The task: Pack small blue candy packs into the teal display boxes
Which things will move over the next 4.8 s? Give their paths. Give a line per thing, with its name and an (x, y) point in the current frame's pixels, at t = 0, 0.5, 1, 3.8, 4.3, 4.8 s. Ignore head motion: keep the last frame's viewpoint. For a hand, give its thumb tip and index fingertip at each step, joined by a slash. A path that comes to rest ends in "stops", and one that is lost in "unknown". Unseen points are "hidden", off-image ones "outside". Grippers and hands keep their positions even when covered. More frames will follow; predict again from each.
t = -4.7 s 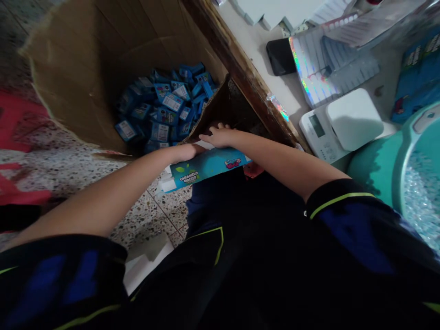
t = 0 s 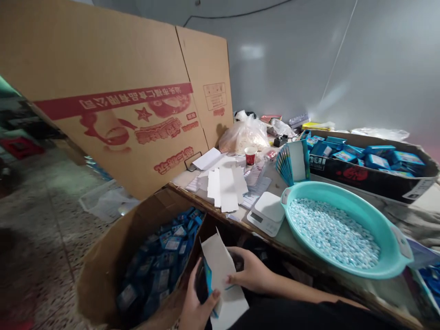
teal display box: (220, 280) (223, 269) (214, 262) (170, 257) (213, 306) (209, 295)
left hand: (215, 284)/(199, 256) (216, 256)/(208, 245) (207, 258)/(210, 249) unknown
right hand: (222, 287)/(219, 254) (234, 288)/(223, 267) (222, 257)/(227, 263) (198, 283)/(200, 293) (244, 307)/(232, 292) (237, 302)/(237, 308)

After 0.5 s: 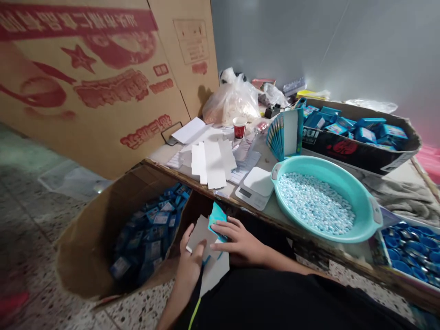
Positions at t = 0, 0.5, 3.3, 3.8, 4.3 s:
teal display box: (210, 247) (199, 245) (149, 243) (202, 275) (198, 266)
left hand: (202, 236)/(193, 226) (191, 243)/(195, 230) unknown
right hand: (221, 263)/(209, 247) (207, 240)/(213, 244) (183, 265)/(187, 272) (231, 272)/(220, 262) (225, 268)/(225, 272)

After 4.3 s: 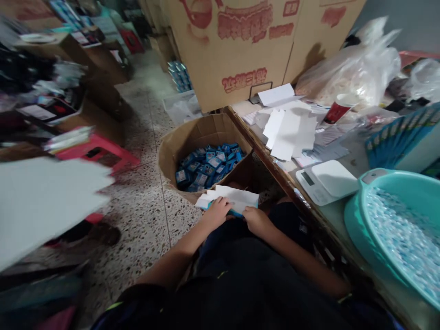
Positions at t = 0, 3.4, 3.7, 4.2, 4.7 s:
teal display box: (228, 202) (225, 172) (225, 205) (231, 211) (200, 180)
left hand: (231, 218)/(231, 210) (209, 184)/(203, 173) (221, 217)/(217, 211) (225, 229)/(218, 226) (200, 201)/(202, 200)
right hand: (247, 218)/(245, 221) (233, 200)/(242, 180) (229, 219)/(232, 208) (230, 228)/(231, 224) (240, 208)/(264, 174)

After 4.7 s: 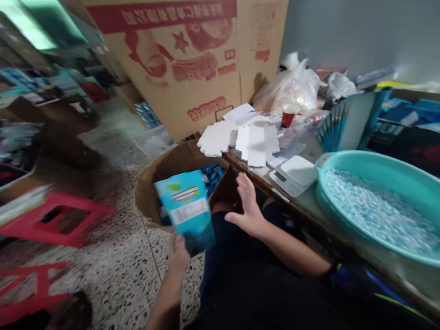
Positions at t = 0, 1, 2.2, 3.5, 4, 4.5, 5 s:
teal display box: (186, 209) (241, 218) (209, 206) (302, 118) (314, 135) (318, 137) (315, 145)
fanned stack of nested teal boxes: (347, 122) (347, 122) hidden (351, 113) (382, 118) (426, 125) (418, 136)
left hand: (188, 230)/(192, 229) (232, 201)/(233, 195) (200, 218)/(207, 201) (300, 113)/(299, 117) (311, 131)/(310, 133) (309, 138)/(313, 133) (271, 170)/(271, 156)
right hand: (225, 223)/(239, 186) (240, 205)/(238, 197) (206, 248)/(193, 244) (360, 121)/(368, 124) unknown

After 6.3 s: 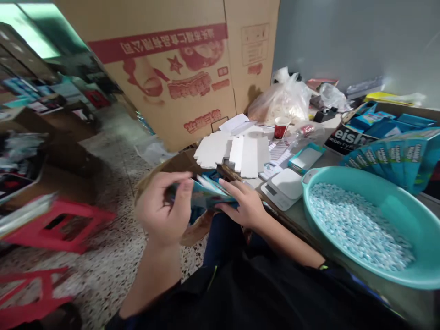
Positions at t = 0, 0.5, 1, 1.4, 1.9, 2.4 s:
teal display box: (203, 191) (210, 185) (217, 195) (230, 210) (239, 213) (231, 224)
left hand: (186, 182)/(187, 180) (196, 177)/(172, 164) unknown
right hand: (218, 204)/(216, 181) (222, 191)/(223, 177) (232, 207)/(228, 183) (244, 213)/(237, 190) (243, 200)/(240, 193) (231, 215)/(228, 204)

